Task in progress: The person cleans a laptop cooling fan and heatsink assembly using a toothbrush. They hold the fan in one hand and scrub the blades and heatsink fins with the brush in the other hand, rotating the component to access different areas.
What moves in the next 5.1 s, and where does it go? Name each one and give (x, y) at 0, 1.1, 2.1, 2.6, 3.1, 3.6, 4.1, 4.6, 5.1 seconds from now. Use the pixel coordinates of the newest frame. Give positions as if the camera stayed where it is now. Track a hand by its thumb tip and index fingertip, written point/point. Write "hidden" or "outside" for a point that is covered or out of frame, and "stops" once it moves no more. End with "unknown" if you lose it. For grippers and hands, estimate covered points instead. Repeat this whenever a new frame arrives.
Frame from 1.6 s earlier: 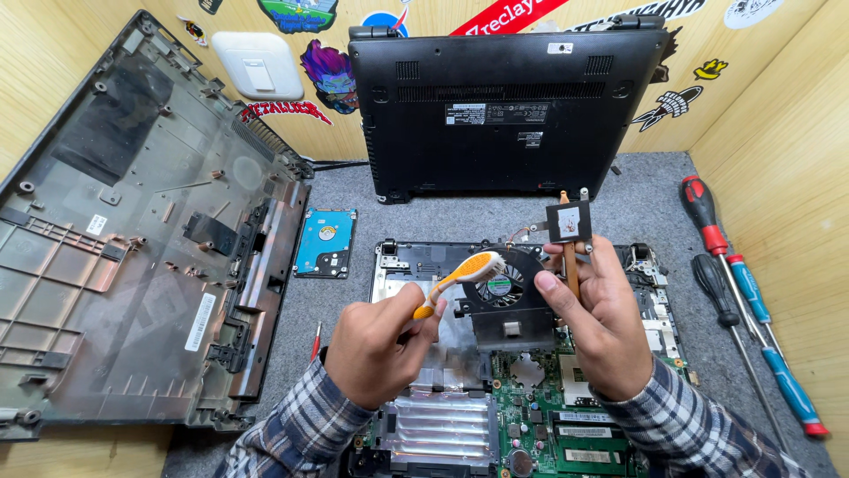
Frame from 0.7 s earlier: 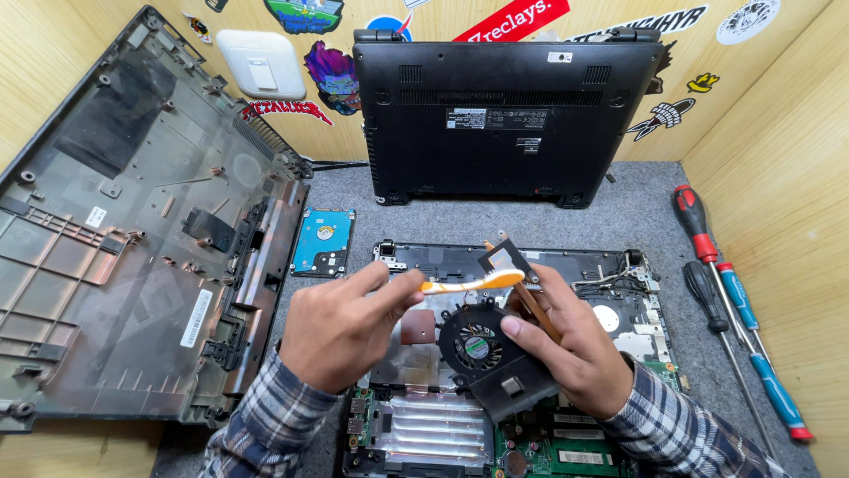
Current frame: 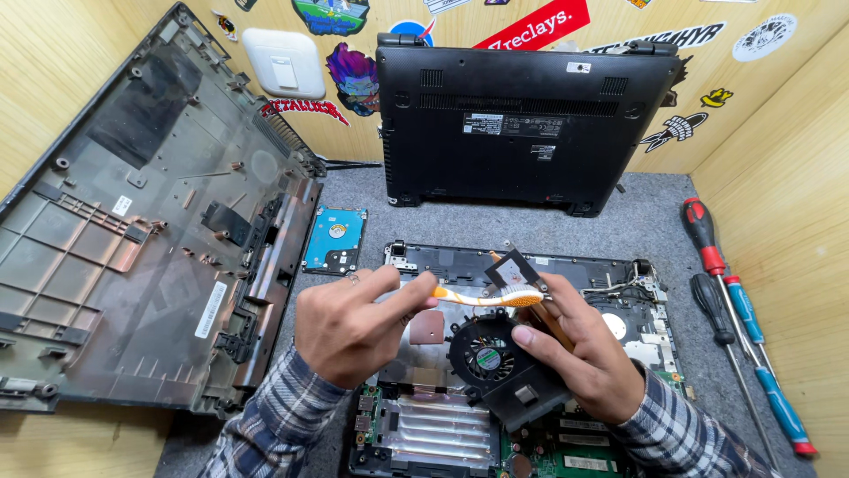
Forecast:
orange and white toothbrush: (442, 292) (450, 290) (440, 286) (440, 286) (435, 282) (433, 277) (376, 238) (416, 265) (436, 285)
left hand: (433, 295)/(430, 282) (444, 295)/(437, 282) (427, 289)/(430, 280) (427, 288)/(430, 279) (425, 286)/(427, 273) (424, 282)/(421, 272) (370, 250)/(366, 235) (409, 274)/(409, 261) (430, 284)/(422, 281)

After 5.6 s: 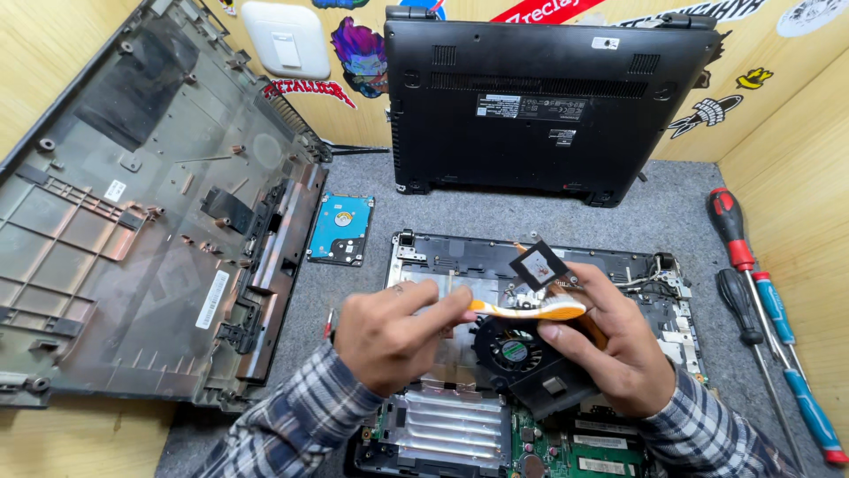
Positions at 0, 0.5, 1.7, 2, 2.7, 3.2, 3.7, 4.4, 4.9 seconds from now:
orange and white toothbrush: (478, 307) (459, 300) (422, 267) (418, 264) (407, 260) (408, 246) (436, 283) (389, 239) (406, 251)
laptop cooling fan and heatsink assembly: (529, 349) (524, 371) (517, 372) (517, 376) (517, 366) (518, 379) (520, 374) (528, 370) (526, 365)
left hand: (466, 311)/(468, 298) (463, 316)/(446, 287) (410, 262)/(413, 258) (405, 264)/(420, 260) (401, 262)/(405, 251) (395, 237)/(403, 236) (420, 266)/(428, 269) (386, 242)/(381, 234) (397, 248)/(395, 246)
right hand: (546, 331)/(539, 271) (532, 352)/(518, 290) (530, 350)/(519, 284) (525, 354)/(516, 294) (525, 350)/(518, 288) (525, 359)/(516, 292) (529, 354)/(524, 286) (535, 349)/(529, 280) (533, 346)/(527, 276)

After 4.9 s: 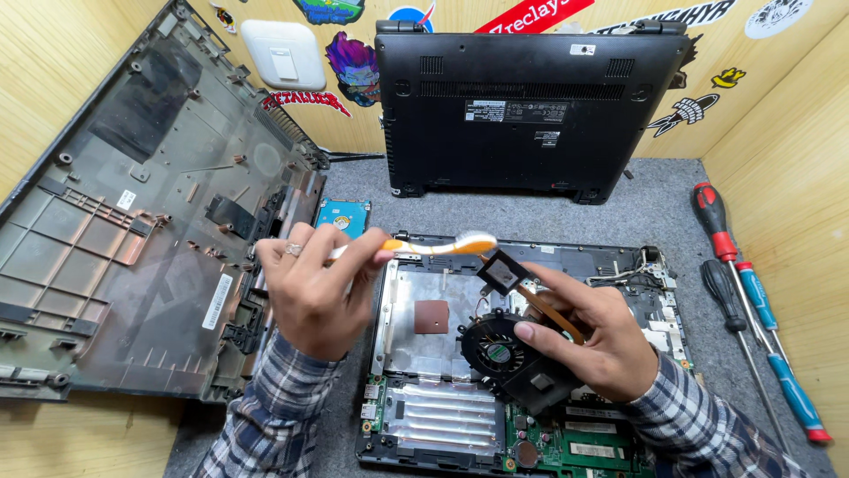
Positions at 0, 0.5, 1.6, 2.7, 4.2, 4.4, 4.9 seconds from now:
orange and white toothbrush: (394, 246) (435, 281) (417, 274) (415, 320) (431, 268) (453, 286) (451, 289)
laptop cooling fan and heatsink assembly: (513, 351) (513, 350) (513, 357) (493, 329) (550, 276) (550, 276) (550, 286)
left hand: (386, 243)/(384, 242) (433, 279)/(428, 269) (410, 269)/(411, 260) (453, 312)/(447, 317) (422, 281)/(419, 264) (439, 299)/(439, 284) (452, 314)/(434, 291)
right hand: (520, 332)/(512, 266) (521, 333)/(521, 261) (518, 331)/(505, 267) (502, 355)/(522, 234) (545, 296)/(608, 204) (543, 297)/(606, 205) (543, 303)/(597, 208)

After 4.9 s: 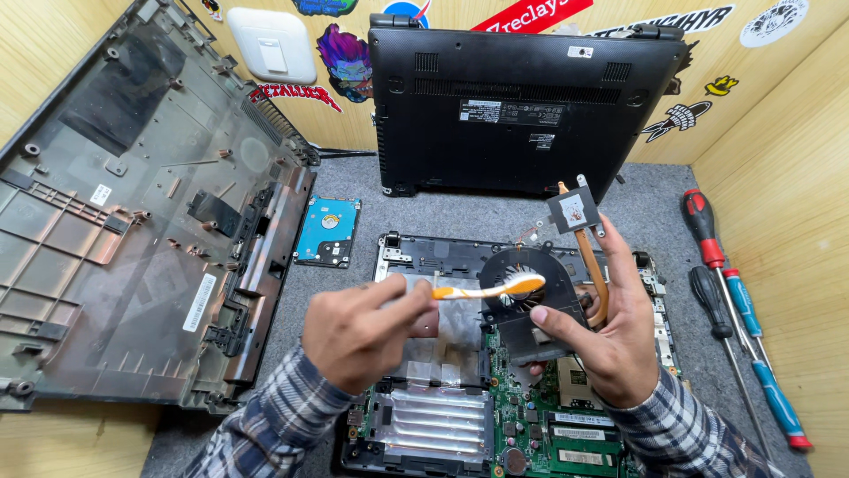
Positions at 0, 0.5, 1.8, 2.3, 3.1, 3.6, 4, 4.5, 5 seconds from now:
orange and white toothbrush: (443, 292) (420, 279) (454, 302) (427, 284) (393, 258) (413, 271) (428, 292) (422, 296) (460, 298)
laptop cooling fan and heatsink assembly: (544, 291) (542, 288) (536, 287) (537, 282) (539, 276) (536, 278) (533, 278) (532, 277) (557, 257)
left hand: (444, 317)/(426, 294) (411, 284)/(403, 278) (447, 318)/(442, 292) (418, 290)/(407, 282) (382, 265)/(379, 253) (405, 276)/(397, 265) (420, 296)/(409, 290) (411, 297)/(401, 293) (449, 313)/(441, 299)
right hand: (537, 309)/(593, 213) (540, 307)/(598, 210) (538, 316)/(589, 205) (532, 303)/(589, 189) (539, 298)/(605, 188) (536, 296)/(602, 189) (534, 300)/(602, 192) (531, 300)/(596, 193) (552, 281)/(626, 190)

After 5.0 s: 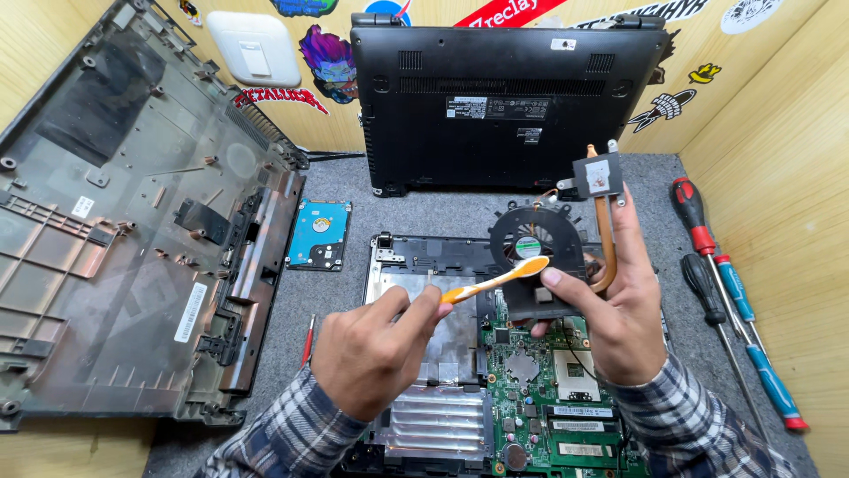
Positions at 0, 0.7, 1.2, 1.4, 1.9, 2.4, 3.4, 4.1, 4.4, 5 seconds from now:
orange and white toothbrush: (454, 295) (469, 295) (465, 294) (465, 294) (465, 296) (461, 288) (452, 293) (463, 300) (449, 293) (438, 286)
laptop cooling fan and heatsink assembly: (549, 248) (553, 244) (551, 240) (566, 236) (559, 237) (548, 238) (538, 249) (551, 244) (570, 233) (546, 241)
left hand: (443, 310)/(434, 296) (463, 317)/(450, 294) (461, 315)/(449, 293) (460, 315)/(448, 293) (461, 319)/(450, 297) (458, 312)/(448, 283) (448, 311)/(437, 288) (462, 319)/(449, 297) (446, 311)/(434, 291) (434, 299)/(424, 278)
right hand: (544, 273)/(615, 179) (549, 270)/(630, 173) (544, 265)/(615, 177) (560, 260)/(619, 173) (556, 260)/(626, 182) (543, 259)/(597, 178) (534, 274)/(584, 178) (548, 268)/(602, 183) (568, 253)/(612, 177) (546, 259)/(593, 172)

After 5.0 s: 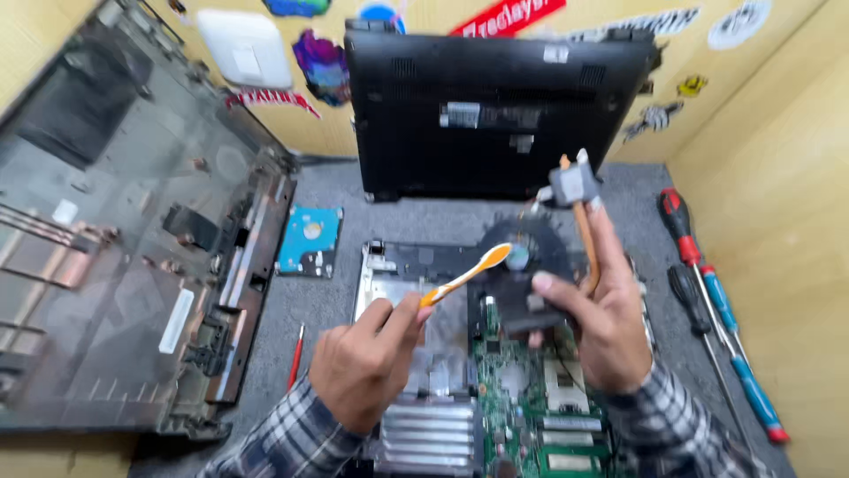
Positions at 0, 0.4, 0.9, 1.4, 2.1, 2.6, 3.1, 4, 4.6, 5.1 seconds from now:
orange and white toothbrush: (430, 299) (443, 308) (441, 312) (435, 301) (439, 307) (447, 310) (452, 314) (467, 313) (459, 311) (442, 304)
laptop cooling fan and heatsink assembly: (537, 258) (548, 255) (542, 260) (525, 272) (529, 268) (534, 266) (548, 252) (531, 268) (511, 278) (543, 256)
left hand: (426, 312)/(417, 290) (437, 332)/(433, 307) (438, 333)/(429, 316) (432, 322)/(422, 295) (435, 329)/(427, 304) (441, 332)/(433, 309) (440, 339)/(442, 300) (438, 341)/(455, 294) (446, 341)/(449, 301) (431, 329)/(432, 293)
right hand: (537, 275)/(583, 192) (548, 276)/(600, 206) (543, 281)/(591, 205) (527, 294)/(569, 210) (532, 290)/(586, 209) (534, 286)/(578, 214) (545, 273)/(594, 208) (533, 291)/(577, 215) (518, 303)/(555, 227) (546, 278)/(586, 207)

